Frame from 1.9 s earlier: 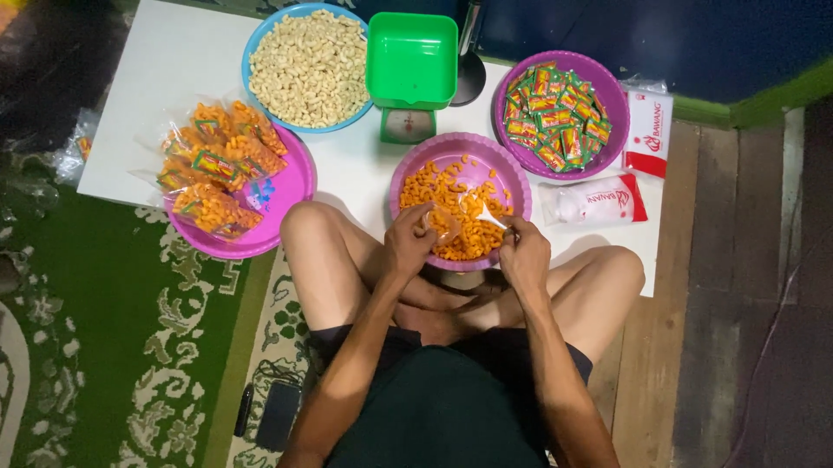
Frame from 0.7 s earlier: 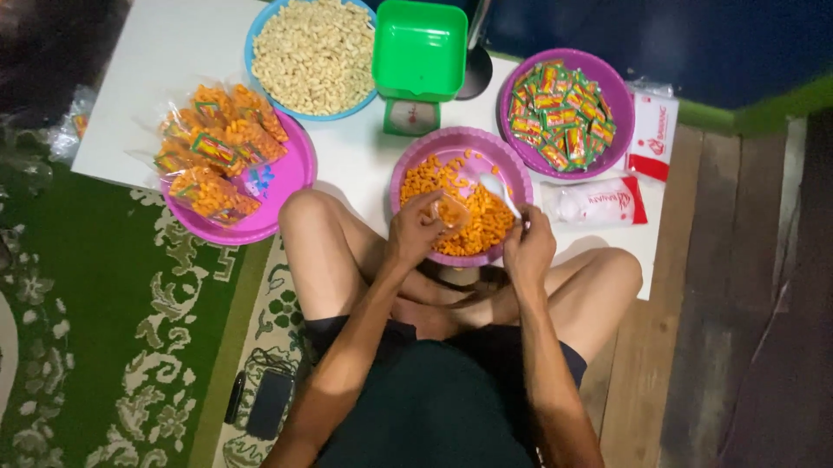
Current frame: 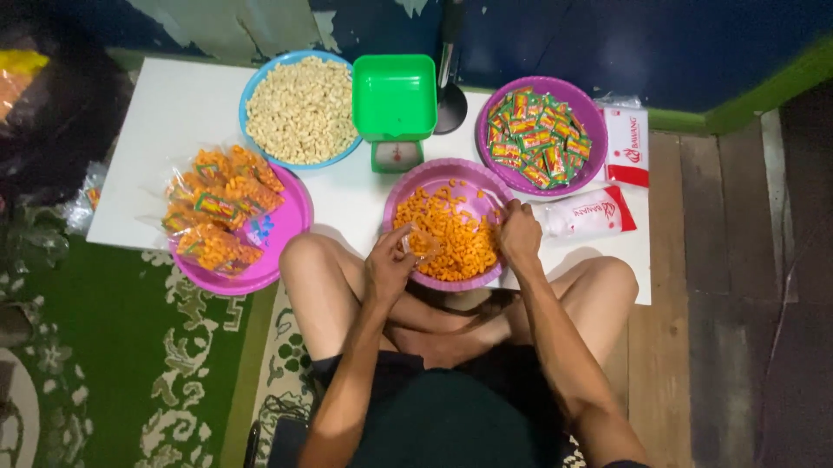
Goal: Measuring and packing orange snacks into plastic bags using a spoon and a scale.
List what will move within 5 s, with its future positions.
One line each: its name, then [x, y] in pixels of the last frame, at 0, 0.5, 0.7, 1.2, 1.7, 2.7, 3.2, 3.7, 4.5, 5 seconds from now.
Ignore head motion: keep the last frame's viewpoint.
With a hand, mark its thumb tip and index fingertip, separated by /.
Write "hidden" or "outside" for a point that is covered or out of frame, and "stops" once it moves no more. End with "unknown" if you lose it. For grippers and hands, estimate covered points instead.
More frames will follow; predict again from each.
white plastic spoon: [493, 204] [481, 199] [478, 185] [470, 216] [478, 216] [471, 215] [503, 212] [502, 214] [489, 236] [493, 233]
small clear plastic bag of orange snacks: [422, 244] [423, 243] [422, 241] [423, 240] [428, 236] [452, 234] [433, 230] [425, 237] [428, 240] [428, 247]
left hand: [410, 261]/[409, 227] [412, 260]/[412, 226] [411, 259]/[411, 225] [412, 257]/[413, 223] [417, 250]/[416, 219] [448, 238]/[442, 209] [420, 243]/[425, 211] [414, 245]/[417, 217] [417, 253]/[417, 223] [418, 257]/[417, 228]
right hand: [498, 222]/[508, 210] [485, 214]/[492, 201] [488, 199]/[492, 187] [479, 223]/[473, 216] [503, 224]/[491, 216] [506, 230]/[492, 218] [514, 234]/[515, 220] [514, 233]/[514, 218] [500, 260]/[502, 244] [503, 253]/[507, 246]

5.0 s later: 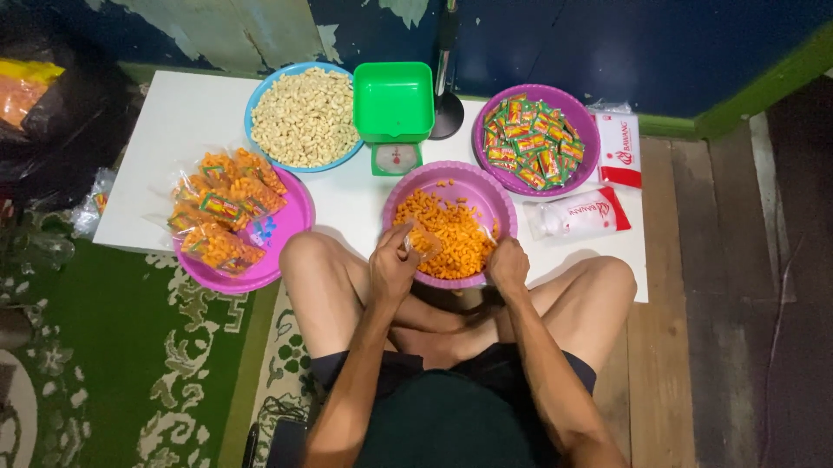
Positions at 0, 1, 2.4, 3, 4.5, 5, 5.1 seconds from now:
white plastic spoon: [488, 235] [490, 227] [496, 220] [479, 228] [501, 232] [485, 246] [480, 242]
small clear plastic bag of orange snacks: [423, 243] [446, 230] [413, 235] [433, 235] [422, 230] [421, 237] [423, 238]
left hand: [414, 253]/[413, 225] [436, 238]/[435, 214] [402, 245]/[405, 220] [421, 243]/[419, 215] [410, 243]/[413, 215] [411, 249]/[414, 221] [413, 249]/[414, 221]
right hand: [499, 255]/[503, 249] [514, 245]/[504, 239] [495, 224]/[505, 221] [496, 238]/[489, 233] [509, 253]/[514, 244] [493, 256]/[488, 250] [499, 254]/[495, 250]

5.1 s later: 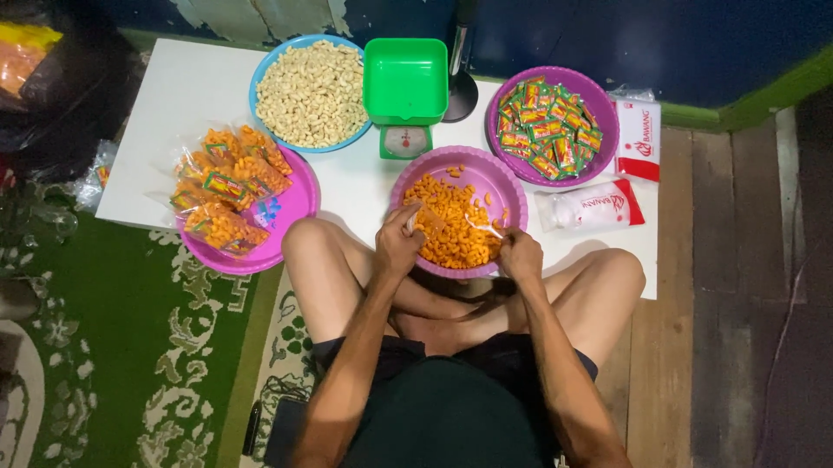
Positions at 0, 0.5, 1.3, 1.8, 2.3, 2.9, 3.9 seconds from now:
white plastic spoon: [487, 229] [497, 218] [489, 211] [486, 215] [476, 181] [453, 184] [479, 218]
small clear plastic bag of orange snacks: [428, 224] [450, 220] [439, 220] [429, 222] [426, 221] [415, 221] [428, 223]
left hand: [417, 235]/[420, 206] [438, 230]/[439, 201] [427, 234]/[431, 199] [421, 240]/[423, 209] [415, 238]/[418, 208] [404, 237]/[406, 206] [422, 241]/[421, 210]
right hand: [506, 242]/[502, 237] [516, 233]/[509, 227] [509, 233]/[506, 224] [497, 232]/[496, 220] [483, 194]/[490, 181] [471, 188]/[464, 180] [497, 231]/[488, 223]

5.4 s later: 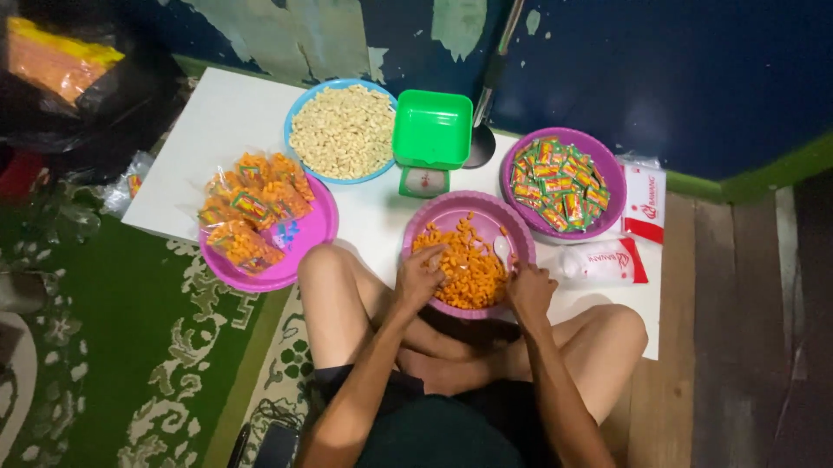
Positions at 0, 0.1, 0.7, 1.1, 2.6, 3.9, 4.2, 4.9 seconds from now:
small clear plastic bag of orange snacks: [449, 263] [452, 264] [465, 262] [475, 255] [461, 233] [453, 152] stops
left hand: [443, 277]/[446, 247] [444, 277]/[448, 248] [458, 256]/[463, 245] [466, 248]/[476, 240] [449, 237]/[452, 218] [440, 145]/[450, 131] [451, 146]/[447, 126] [443, 131]/[444, 122]
right hand: [512, 273]/[513, 268] [504, 262]/[507, 259] [478, 254]/[479, 249] [503, 257]/[488, 243] [476, 236]/[467, 220] [470, 149]/[469, 130] [477, 135]/[474, 138] [474, 149]/[477, 141]

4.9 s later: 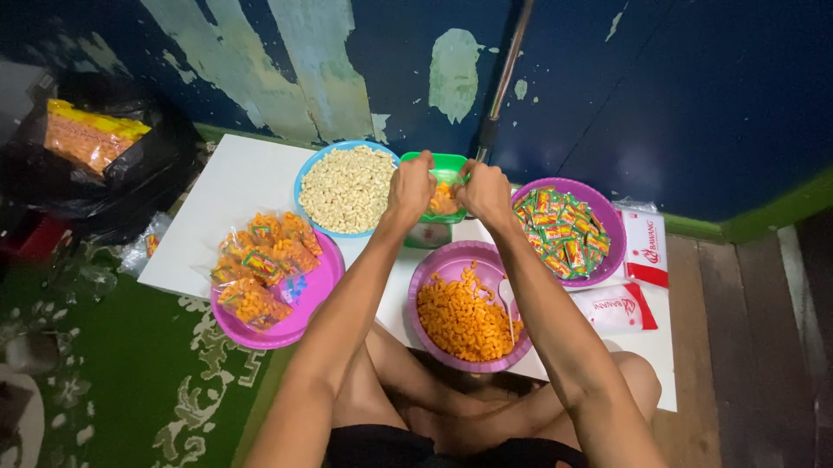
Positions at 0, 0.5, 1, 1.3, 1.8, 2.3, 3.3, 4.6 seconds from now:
small clear plastic bag of orange snacks: [442, 198] [444, 200] [444, 201] [442, 198] [442, 201] [445, 198] [434, 217] [434, 217]
left hand: [428, 176]/[429, 168] [422, 179]/[427, 169] [443, 181]/[426, 169] [423, 178]/[422, 176] [427, 183]/[424, 173] [433, 184]/[425, 165] [446, 364]/[435, 340] [430, 242]/[422, 228]
right hand: [459, 191]/[461, 184] [463, 185]/[460, 186] [462, 181]/[460, 182] [458, 191]/[461, 187] [459, 192]/[455, 191] [468, 179]/[458, 182] [483, 357]/[484, 348] [469, 252]/[477, 234]

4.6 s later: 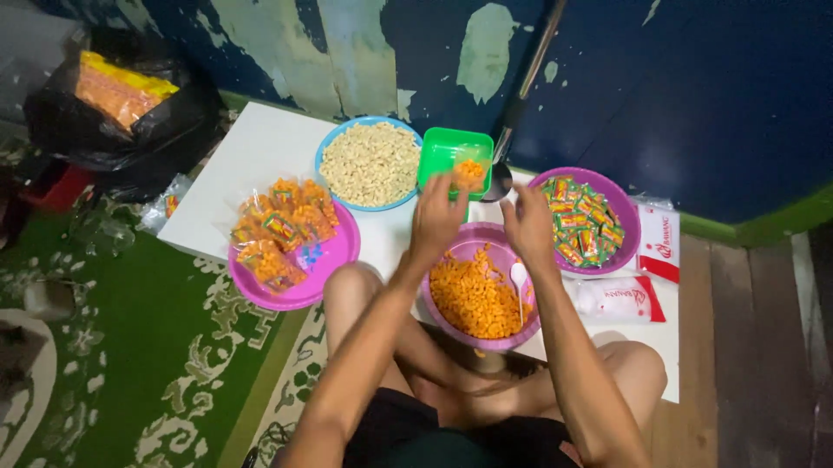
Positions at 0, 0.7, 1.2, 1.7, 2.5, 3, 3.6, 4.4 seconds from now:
white plastic spoon: [519, 282] [519, 282] [519, 282] [513, 267] [513, 257] [491, 234] [519, 259] [511, 295]
small clear plastic bag of orange snacks: [469, 173] [494, 132] [485, 258] [466, 275] [453, 277] [448, 277] [454, 285] [460, 288]
left hand: [467, 190]/[460, 177] [479, 126]/[484, 118] [474, 253]/[484, 241] [457, 292]/[460, 260] [446, 295]/[447, 265] [442, 302]/[442, 264] [446, 305]/[448, 271] [454, 309]/[453, 273]
right hand: [502, 204]/[510, 188] [509, 143]/[501, 126] [530, 248]/[523, 243] [518, 280]/[529, 289] [521, 271]/[527, 274] [500, 242]/[505, 238] [524, 272]/[534, 263] [513, 310]/[511, 299]

